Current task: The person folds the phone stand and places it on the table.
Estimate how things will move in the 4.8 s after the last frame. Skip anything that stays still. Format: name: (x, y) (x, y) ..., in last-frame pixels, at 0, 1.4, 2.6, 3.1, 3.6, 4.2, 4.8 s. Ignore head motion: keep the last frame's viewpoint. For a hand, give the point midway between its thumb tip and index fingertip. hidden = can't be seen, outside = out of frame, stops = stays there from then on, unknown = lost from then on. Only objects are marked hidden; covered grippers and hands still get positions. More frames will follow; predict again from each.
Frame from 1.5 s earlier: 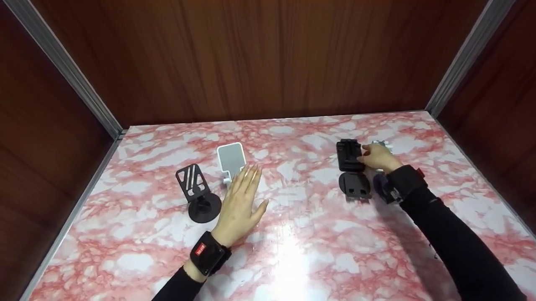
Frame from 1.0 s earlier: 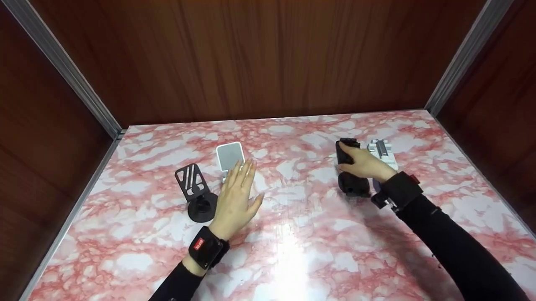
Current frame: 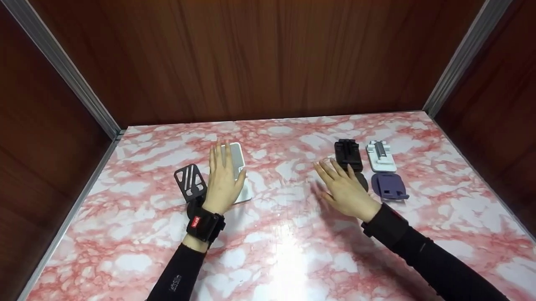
white folding phone stand with grey pad: (238, 169) (241, 176) (285, 181) (290, 177) (287, 179) (283, 184) (287, 186)
left hand: (240, 154) (239, 162) (281, 166) (289, 160) (293, 165) (287, 164) (292, 171)
right hand: (321, 175) (317, 178) (294, 199) (296, 199) (295, 201) (293, 203) (297, 195)

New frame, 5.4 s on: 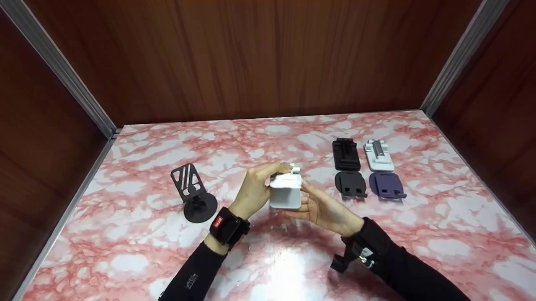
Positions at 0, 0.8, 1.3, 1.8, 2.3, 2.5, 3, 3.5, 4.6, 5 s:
white folding phone stand with grey pad: (286, 187) (289, 185) (290, 185) (290, 185) (288, 185) (288, 184) (289, 185) (297, 175) (310, 157) (313, 152)
left hand: (292, 173) (274, 165) (282, 180) (283, 182) (283, 185) (283, 187) (284, 188) (282, 185) (270, 189) unknown
right hand: (299, 182) (300, 189) (301, 187) (301, 188) (303, 188) (303, 189) (302, 188) (311, 178) (322, 158) (325, 151)

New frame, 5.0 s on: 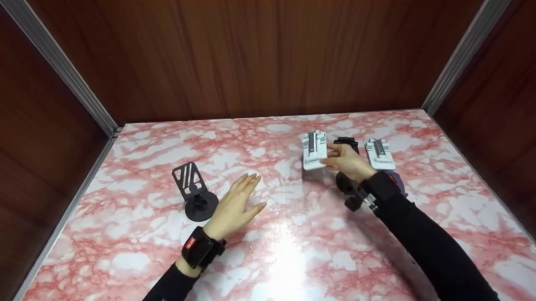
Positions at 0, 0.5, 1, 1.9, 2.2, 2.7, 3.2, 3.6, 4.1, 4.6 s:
right hand: (326, 150) (328, 149) (329, 150) (327, 149) (323, 147) (320, 149) (321, 165) (326, 173) (335, 170) (333, 172)

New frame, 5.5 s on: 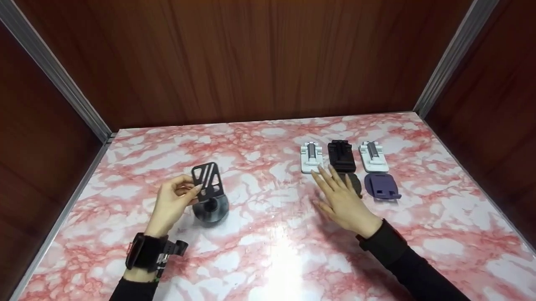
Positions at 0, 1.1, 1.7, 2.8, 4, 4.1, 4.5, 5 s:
black slotted phone stand with round base: (209, 192) (277, 193) (283, 190) (287, 197) stops
left hand: (205, 183) (274, 186) (277, 182) (283, 196) (289, 190) stops
right hand: (317, 182) (288, 193) (295, 190) (302, 179) (301, 184) (301, 183) (301, 183) (298, 191)

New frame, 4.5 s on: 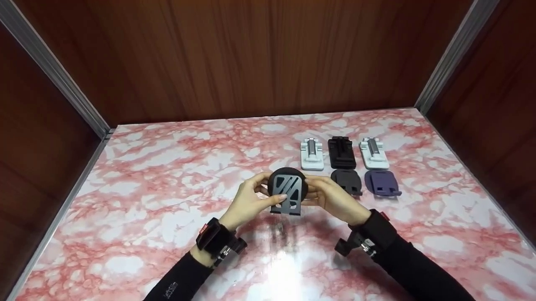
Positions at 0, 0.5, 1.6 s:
black slotted phone stand with round base: (287, 191) (288, 195) (300, 194)
right hand: (301, 180) (298, 188) (313, 183)

